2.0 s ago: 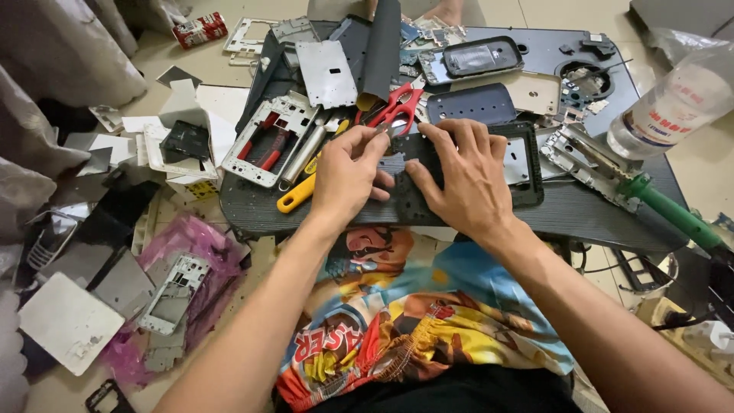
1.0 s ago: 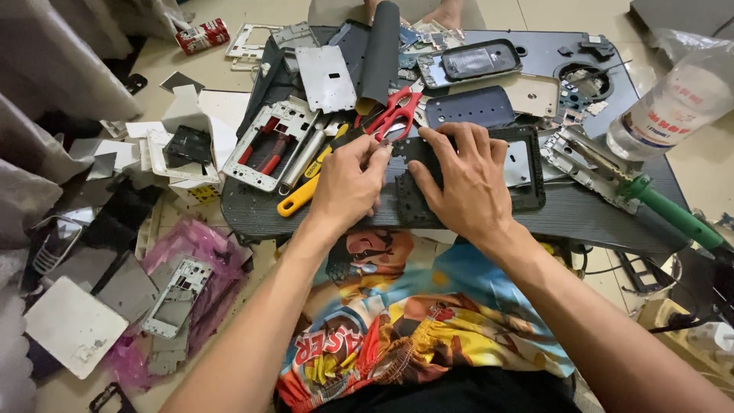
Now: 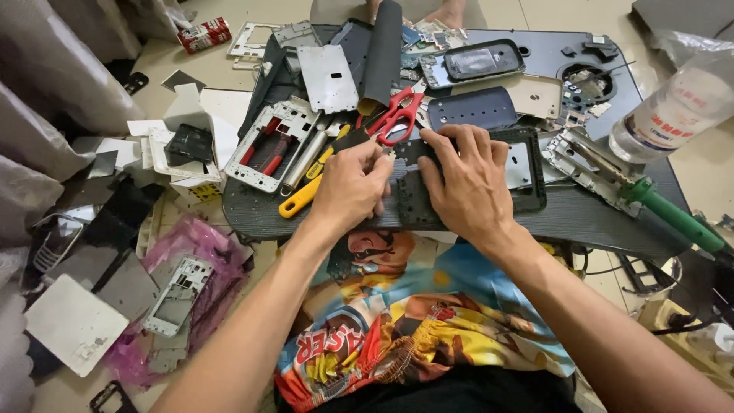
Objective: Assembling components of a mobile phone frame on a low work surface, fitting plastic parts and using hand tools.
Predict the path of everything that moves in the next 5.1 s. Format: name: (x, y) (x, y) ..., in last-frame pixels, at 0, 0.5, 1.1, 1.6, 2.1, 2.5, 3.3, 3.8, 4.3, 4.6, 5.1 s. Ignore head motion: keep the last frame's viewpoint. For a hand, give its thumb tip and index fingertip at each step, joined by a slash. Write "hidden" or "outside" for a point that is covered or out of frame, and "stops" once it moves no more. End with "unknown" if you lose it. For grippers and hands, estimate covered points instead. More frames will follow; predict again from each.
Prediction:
left hand: (389, 164)/(390, 186) (387, 155)/(388, 170) (390, 157)/(389, 170) (395, 171)/(391, 186) (389, 152)/(394, 165) (387, 158)/(390, 182) (388, 154)/(396, 170) (389, 150)/(395, 171) (387, 162)/(392, 180) stops

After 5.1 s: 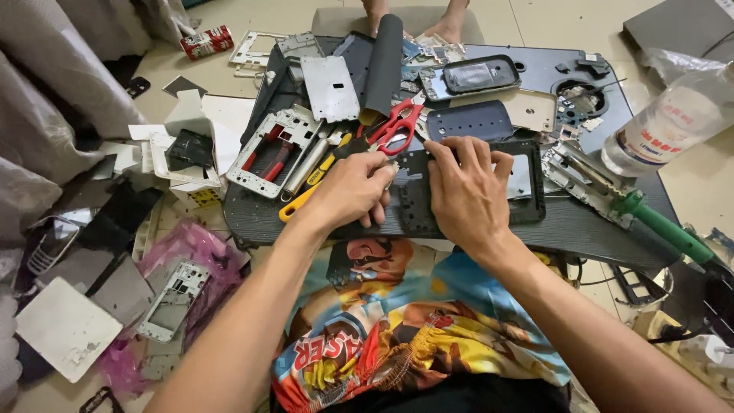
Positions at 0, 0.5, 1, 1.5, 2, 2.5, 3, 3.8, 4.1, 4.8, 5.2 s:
small silver metal piece: (393, 165) (392, 152) (397, 161) (403, 175) (399, 171) (405, 172) (405, 178) (394, 172) (396, 169) (394, 166) (398, 172)
left hand: (389, 172)/(393, 192) (395, 159)/(400, 178) (396, 171)/(401, 185) (398, 177)/(398, 186) (398, 176)/(394, 186) (403, 175)/(402, 180) (397, 181)/(399, 188) (395, 178)/(394, 185) (399, 177)/(395, 186) (394, 173)/(399, 174) (393, 177)/(395, 180)
right hand: (433, 159)/(427, 142) (430, 157)/(428, 136) (435, 155)/(435, 134) (435, 156)/(436, 134) (432, 158)/(432, 138) (427, 159)/(429, 139) (427, 161)/(428, 142) (412, 181)/(434, 134) (419, 169)/(446, 127) (413, 180)/(438, 129) (432, 160)/(436, 125)

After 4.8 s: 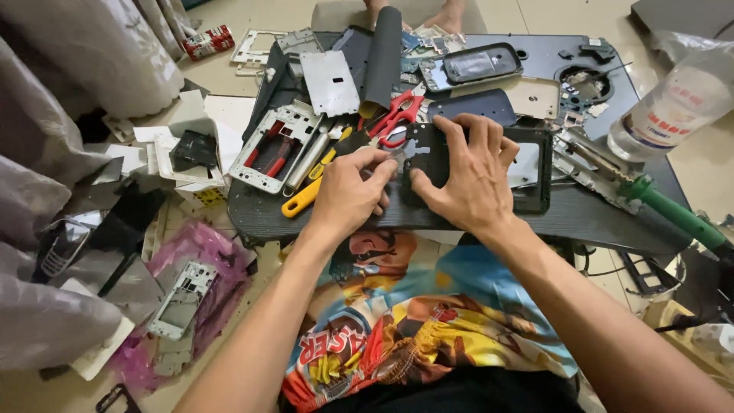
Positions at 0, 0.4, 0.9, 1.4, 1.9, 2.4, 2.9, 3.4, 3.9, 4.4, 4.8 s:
small silver metal piece: (393, 158) (397, 164) (407, 171) (406, 174) (398, 159) (404, 167) (404, 172) (406, 175) (400, 162) (404, 168) (404, 173)
left hand: (394, 165)/(399, 166) (393, 169)/(395, 172) (401, 173)/(395, 178) (399, 179)/(395, 185) (393, 164)/(394, 171) (401, 173)/(399, 181) (399, 172)/(396, 179) (398, 180)/(394, 188) (395, 171)/(394, 181) (397, 171)/(395, 179) (397, 177)/(393, 184)
right hand: (413, 172)/(437, 119) (432, 151)/(435, 115) (435, 148)/(432, 115) (432, 144)/(434, 115) (410, 164)/(439, 115) (422, 153)/(440, 114) stops

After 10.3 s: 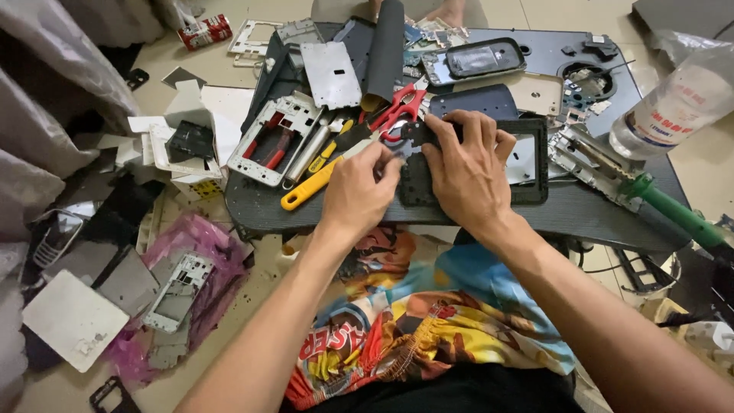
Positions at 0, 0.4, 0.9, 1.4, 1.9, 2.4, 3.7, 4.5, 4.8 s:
black plastic device frame: (474, 162) (475, 164) (479, 163) (487, 165) (490, 163) (490, 162) (489, 164) (490, 167) (473, 177)
small silver metal piece: (400, 158) (401, 162) (407, 173) (408, 165) (407, 160) (409, 160) (409, 176) (392, 147) (393, 154)
left hand: (398, 164)/(395, 172) (397, 169)/(396, 177) (399, 174)/(398, 183) (405, 171)/(404, 181) (405, 166)/(401, 178) (405, 166)/(403, 179) (401, 179)/(399, 187) (393, 158)/(397, 172) (389, 156)/(396, 167)
right hand: (422, 142)/(430, 117) (424, 142)/(431, 119) (429, 140)/(435, 115) (442, 147)/(452, 108) (440, 149)/(452, 109) (443, 146)/(452, 108) (441, 149)/(452, 108) (442, 140)/(472, 103) (464, 121)/(489, 112)

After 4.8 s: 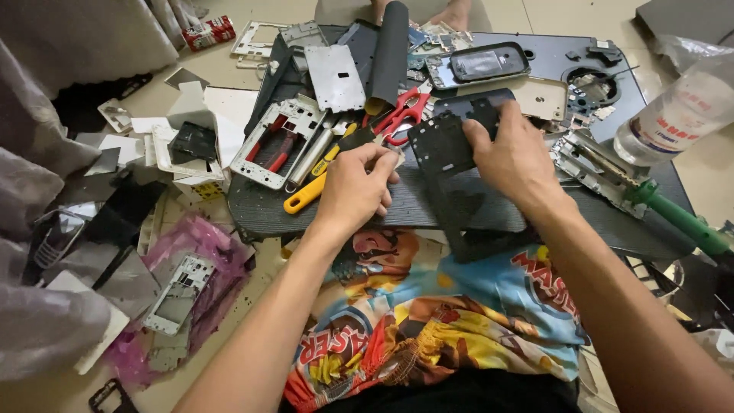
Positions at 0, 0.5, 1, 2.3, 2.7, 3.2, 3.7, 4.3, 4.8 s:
black plastic device frame: (476, 181) (473, 213) (467, 210) (474, 208) stops
small silver metal piece: (398, 157) (394, 152) (401, 156) (414, 156) (414, 164) (411, 153) (414, 163) (413, 157) (417, 158)
left hand: (394, 159)/(400, 170) (391, 156)/(396, 162) (395, 160)/(397, 164) (406, 155)/(402, 157) (408, 167)/(405, 174) (403, 156)/(403, 159) (406, 164)/(409, 170) stops
right hand: (468, 125)/(492, 116) (427, 173)/(417, 160) (420, 173)/(421, 165) (429, 167)/(438, 146) stops

